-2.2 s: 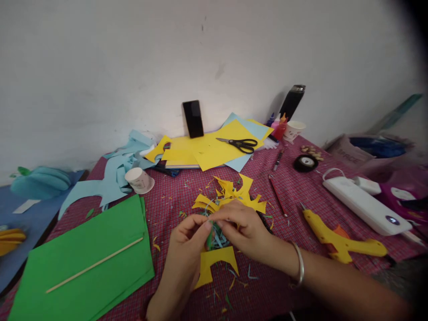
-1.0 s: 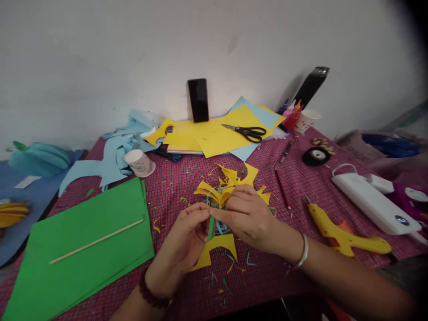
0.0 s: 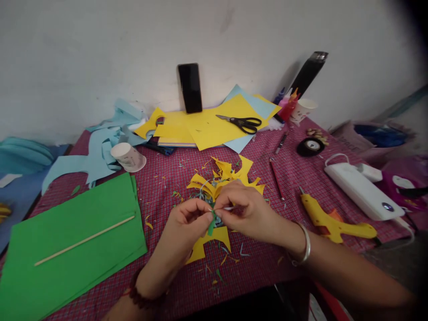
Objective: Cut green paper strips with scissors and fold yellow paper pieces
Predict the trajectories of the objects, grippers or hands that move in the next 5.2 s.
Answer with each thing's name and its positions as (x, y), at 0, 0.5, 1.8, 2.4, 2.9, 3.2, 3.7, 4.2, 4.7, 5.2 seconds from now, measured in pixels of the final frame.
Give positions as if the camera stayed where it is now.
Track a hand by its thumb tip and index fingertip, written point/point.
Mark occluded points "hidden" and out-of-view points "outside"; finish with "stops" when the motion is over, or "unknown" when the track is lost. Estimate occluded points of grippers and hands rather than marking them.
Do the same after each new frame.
small green paper strip: (212, 224) (216, 215) (208, 220) (212, 216) (212, 221) (212, 227) (212, 221) (205, 207) (203, 214) (201, 219)
white plastic floss pick: hidden hidden hidden hidden hidden (215, 216) (223, 202) (223, 196) (210, 205) (219, 198)
left hand: (215, 215)/(213, 218) (215, 216)/(215, 219) (209, 211)/(206, 216) (210, 204)/(208, 217) (212, 209)/(207, 215) (212, 218)/(207, 225) (205, 217)/(204, 227) (216, 208)/(209, 210) (206, 203)/(203, 211) (203, 203)/(206, 211)
right hand: (217, 209)/(221, 215) (217, 209)/(221, 213) (216, 212)/(211, 216) (217, 206)/(214, 212) (217, 209)/(213, 217) (214, 216)/(216, 220) (218, 205)/(217, 206) (217, 198)/(215, 200) (222, 212)/(206, 213) (216, 207)/(208, 204)

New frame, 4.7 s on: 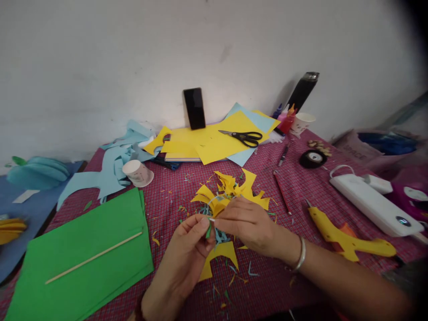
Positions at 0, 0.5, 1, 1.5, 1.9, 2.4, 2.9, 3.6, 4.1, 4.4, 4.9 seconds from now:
small green paper strip: (209, 230) (207, 234) (206, 225) (204, 234) (209, 235) (210, 221) (206, 229) (216, 230) (218, 225) (218, 225) (217, 229)
white plastic floss pick: (215, 220) (224, 213) (214, 213) (222, 220) (220, 215) (217, 211) (209, 214) (224, 221) hidden hidden hidden
left hand: (211, 218)/(209, 226) (209, 218)/(211, 227) (208, 213)/(207, 224) (208, 219)/(205, 232) (210, 223)/(215, 226) (213, 221)/(211, 221) (207, 214)/(203, 224) (215, 225)/(218, 237) (223, 227)/(219, 230) (224, 229)/(217, 230) (220, 228)/(215, 232)
right hand: (227, 228)/(212, 229) (221, 223)/(214, 220) (222, 215)/(210, 215) (224, 221)/(210, 216) (227, 210)/(226, 214) (228, 215)/(219, 220) (221, 224)/(211, 221) (223, 215)/(225, 225) (223, 225)/(223, 229) (224, 223)/(223, 229) (222, 226)/(219, 235)

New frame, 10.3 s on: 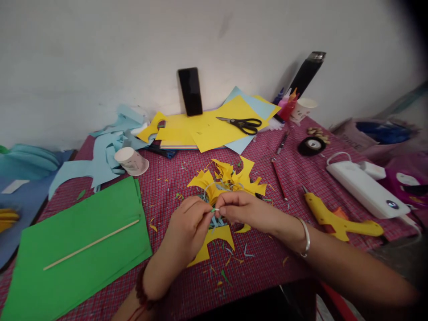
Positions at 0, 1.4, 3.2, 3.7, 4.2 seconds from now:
small green paper strip: (213, 212) (214, 214) (202, 218) (199, 215) (197, 213)
white plastic floss pick: (217, 210) (218, 213) (237, 177) (261, 152) (271, 141)
left hand: (211, 212)/(213, 219) (213, 216)/(215, 224) (205, 205)/(203, 220) unknown
right hand: (217, 212)/(219, 217) (218, 217)/(221, 220) (246, 176)/(242, 187) (298, 116)/(297, 116) (271, 135)/(261, 130)

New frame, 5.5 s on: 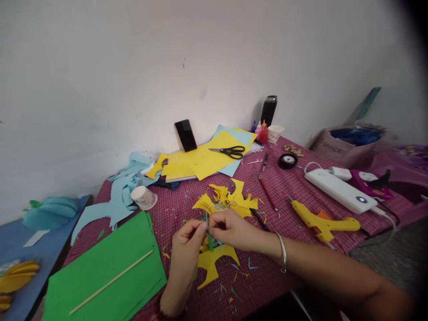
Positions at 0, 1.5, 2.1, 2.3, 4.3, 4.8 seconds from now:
small green paper strip: (209, 237) (210, 239) (210, 226) (208, 225) (183, 240) (162, 241)
left hand: (205, 223)/(208, 231) (203, 236)/(208, 240) (208, 229)/(207, 227) (213, 228)/(209, 229) (190, 242)/(183, 247) (164, 241)/(161, 243)

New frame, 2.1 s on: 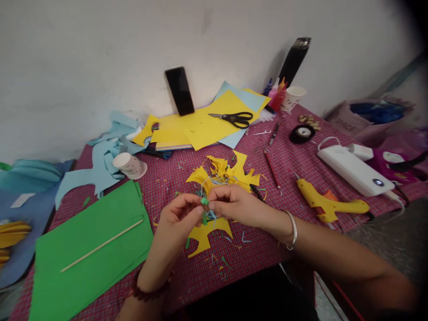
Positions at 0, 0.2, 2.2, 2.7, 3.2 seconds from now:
small green paper strip: (204, 203) (202, 202) (173, 215) (148, 215) (104, 259)
left hand: (202, 206)/(200, 203) (207, 206)/(203, 206) (181, 217)/(173, 222) (150, 216)/(147, 218) (116, 254)/(113, 261)

